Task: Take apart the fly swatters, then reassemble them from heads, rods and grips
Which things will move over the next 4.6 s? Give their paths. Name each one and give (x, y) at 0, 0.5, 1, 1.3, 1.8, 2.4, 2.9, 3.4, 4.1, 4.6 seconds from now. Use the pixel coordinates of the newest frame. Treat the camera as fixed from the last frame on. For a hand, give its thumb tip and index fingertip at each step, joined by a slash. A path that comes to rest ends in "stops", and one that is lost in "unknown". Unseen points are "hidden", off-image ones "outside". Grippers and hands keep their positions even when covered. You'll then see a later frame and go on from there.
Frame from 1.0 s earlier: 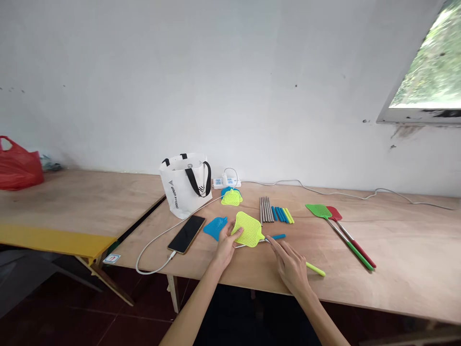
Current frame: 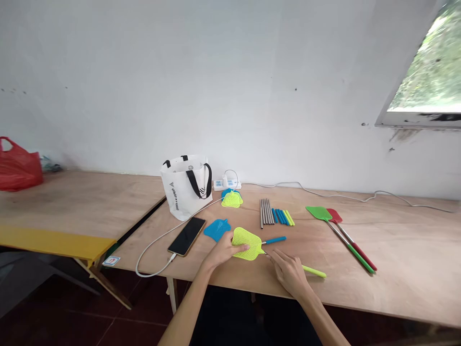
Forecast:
yellow-green swatter head: (247, 243) (243, 253) (247, 256) (239, 253) (230, 257) (259, 236) stops
blue swatter head: (217, 230) (217, 230) (217, 230) (217, 230) (217, 230) (223, 226) (223, 230) (223, 220) (227, 230) (244, 245)
metal rod with yellow-green grip: (295, 264) (296, 266) (293, 267) (289, 266) (279, 259) (303, 259) stops
metal rod with blue grip: (264, 242) (264, 242) (264, 242) (264, 242) (264, 242) (272, 238) (273, 241) (278, 245) (280, 240) (285, 251)
left hand: (253, 249)/(251, 244) (254, 258)/(250, 251) (255, 264)/(246, 260) (252, 255)/(247, 251) (233, 246)/(230, 239) (226, 234)/(227, 230) (224, 236)/(218, 216) (227, 221)/(223, 216) (231, 227)/(239, 215) (238, 228)/(261, 235)
right hand: (276, 256)/(266, 258) (276, 260)/(266, 262) (271, 262)/(267, 270) (267, 259)/(263, 261) (263, 258)/(260, 249) (282, 251)/(272, 242) (286, 252)/(274, 245) (279, 247)/(277, 245) (281, 246)/(274, 237) (278, 252)/(268, 239)

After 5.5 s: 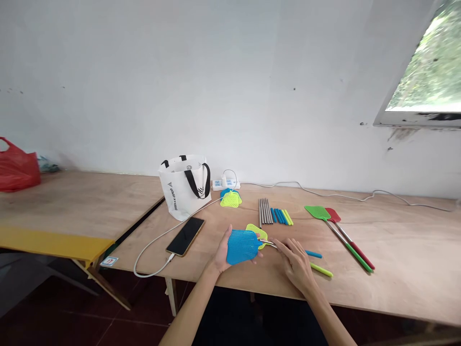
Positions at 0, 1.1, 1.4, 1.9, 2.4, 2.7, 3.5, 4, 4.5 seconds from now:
blue swatter head: (242, 246) (240, 245) (241, 248) (246, 250) (246, 251) (246, 242) (238, 230) (235, 229) (241, 244)
metal rod with yellow-green grip: (300, 260) (300, 260) (300, 260) (300, 260) (300, 260) (300, 260) (300, 260) (300, 260) (290, 245)
metal rod with blue grip: (290, 248) (292, 249) (293, 248) (298, 252) (298, 253) (298, 254) (283, 245) (281, 242) (281, 247)
left hand: (233, 223)/(260, 236) (228, 220)/(256, 232) (237, 224)/(259, 239) (244, 228)/(263, 241) (248, 233)/(264, 244) (249, 240)/(250, 240) (237, 231)/(234, 230) (236, 233)/(231, 223) (244, 254)/(243, 232)
right hand: (285, 254)/(270, 237) (285, 252)/(271, 239) (280, 250)/(270, 243) (283, 252)/(275, 256) (282, 254)/(274, 259) (278, 251)/(270, 248) (288, 248)/(285, 250) (288, 246)/(283, 244) (286, 248)/(283, 248)

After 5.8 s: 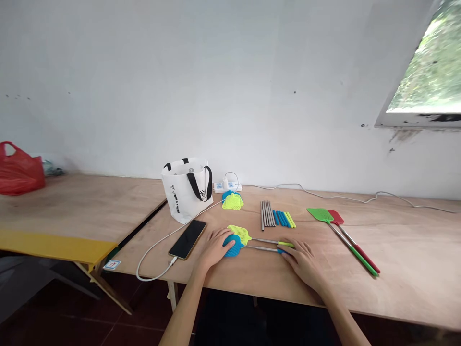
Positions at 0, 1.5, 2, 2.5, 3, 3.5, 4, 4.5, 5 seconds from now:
blue swatter head: (232, 246) (232, 246) (234, 247) (234, 247) (234, 247) (235, 251) (226, 239) (226, 246) (215, 244)
left hand: (234, 241)/(235, 234) (227, 236)/(229, 225) (233, 238)/(230, 227) (233, 238)/(231, 229) (233, 239)/(232, 229) (241, 248)/(244, 242) (247, 243)/(248, 247) (255, 251)/(255, 258) (246, 246)/(245, 254)
right hand: (286, 253)/(277, 245) (293, 249)/(290, 238) (293, 249)/(292, 236) (293, 249)/(290, 237) (293, 249)/(289, 239) (291, 251)/(288, 250) (290, 249)/(283, 246) (278, 256)/(276, 258) (291, 252)/(290, 254)

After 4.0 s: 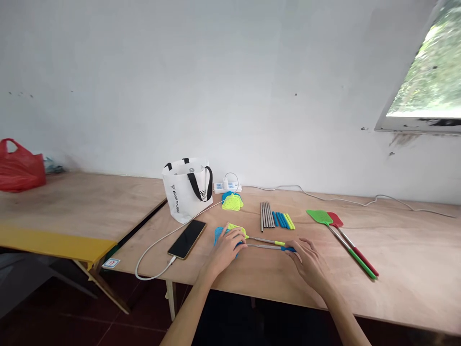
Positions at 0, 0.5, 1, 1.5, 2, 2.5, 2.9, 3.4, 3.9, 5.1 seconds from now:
blue swatter head: (225, 239) (225, 247) (214, 244) (204, 238) (213, 244) (223, 248) (199, 240) (207, 246) (216, 244) (204, 241)
metal rod with blue grip: (274, 248) (274, 255) (275, 250) (283, 246) (283, 251) (278, 260) (290, 248) (296, 251) (289, 252) (286, 246)
left hand: (246, 244)/(247, 248) (254, 252)/(254, 259) (245, 247)/(244, 255) (236, 239)/(235, 247) (250, 246)/(251, 253) (260, 257)/(257, 261) (235, 241)/(233, 247) (240, 248)/(236, 252) (253, 251)/(252, 255) (238, 244)/(236, 250)
right hand: (289, 251)/(282, 247) (277, 257)/(275, 259) (290, 254)/(289, 256) (320, 251)/(315, 249) (301, 254)/(299, 257) (267, 264)/(268, 261) (319, 252)/(315, 250) (330, 255)/(328, 251) (303, 256)/(300, 251) (319, 251)/(315, 250)

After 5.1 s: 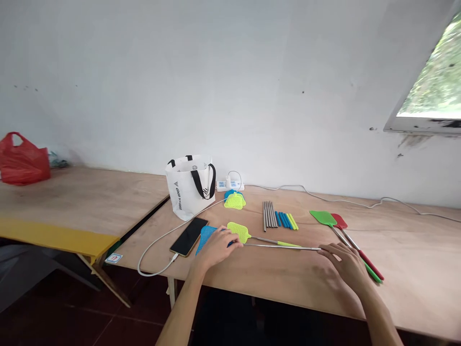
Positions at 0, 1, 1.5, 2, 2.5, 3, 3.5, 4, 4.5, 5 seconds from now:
yellow-green swatter head: (238, 233) (238, 233) (238, 233) (238, 233) (240, 229) (248, 221) (246, 218) (222, 240) (226, 245) (206, 233)
blue swatter head: (207, 239) (225, 248) (227, 250) (225, 250) (223, 253) (222, 246) (226, 244) (219, 248) (229, 248) (229, 248)
metal rod with yellow-green grip: (277, 242) (277, 242) (277, 242) (277, 242) (278, 244) (290, 237) (290, 235) (280, 246) (283, 256) (291, 241)
metal rod with blue grip: (290, 247) (284, 258) (281, 266) (277, 262) (270, 260) (269, 259) (268, 250) stops
left hand: (241, 243)/(238, 249) (260, 255)/(256, 260) (264, 262)/(259, 264) (259, 259)/(258, 262) (255, 260)/(252, 263) (254, 254)/(253, 258) (255, 250)/(257, 253) (255, 245)/(254, 250) (258, 251)/(259, 257) (237, 234)/(240, 242)
right hand: (323, 252)/(319, 252) (286, 259)/(285, 266) (272, 261)/(272, 272) (275, 261)/(271, 263) (288, 250)/(284, 248) (302, 243)/(298, 242) (302, 242)/(298, 241) (295, 250)/(286, 246) (276, 256)/(273, 261) (317, 248)/(312, 243)

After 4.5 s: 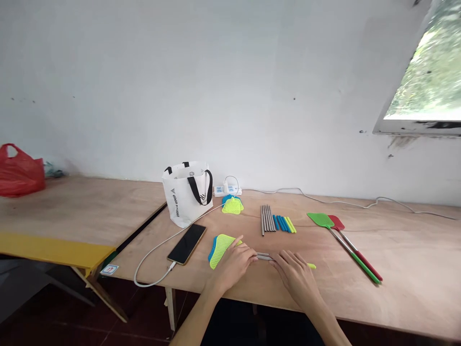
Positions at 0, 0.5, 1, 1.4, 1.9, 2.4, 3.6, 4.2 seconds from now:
yellow-green swatter head: (223, 251) (204, 239) (210, 247) (208, 245) (221, 253) (205, 247) (194, 243) (218, 254)
metal rod with yellow-green grip: (281, 259) (288, 245) (295, 250) (291, 250) (277, 260) (275, 251) (281, 249) (278, 265)
left hand: (256, 255)/(257, 262) (235, 239)/(238, 247) (246, 251)/(242, 256) (245, 247)/(241, 254) (262, 260)/(253, 268) (243, 250)/(239, 259) (235, 242)/(230, 251) (263, 263)/(254, 270)
right hand: (274, 260)/(272, 266) (315, 251)/(310, 246) (331, 254)/(326, 249) (327, 255)/(321, 248) (271, 263)/(264, 259) (304, 255)/(302, 258) (308, 252)/(305, 252) (270, 264)/(267, 268)

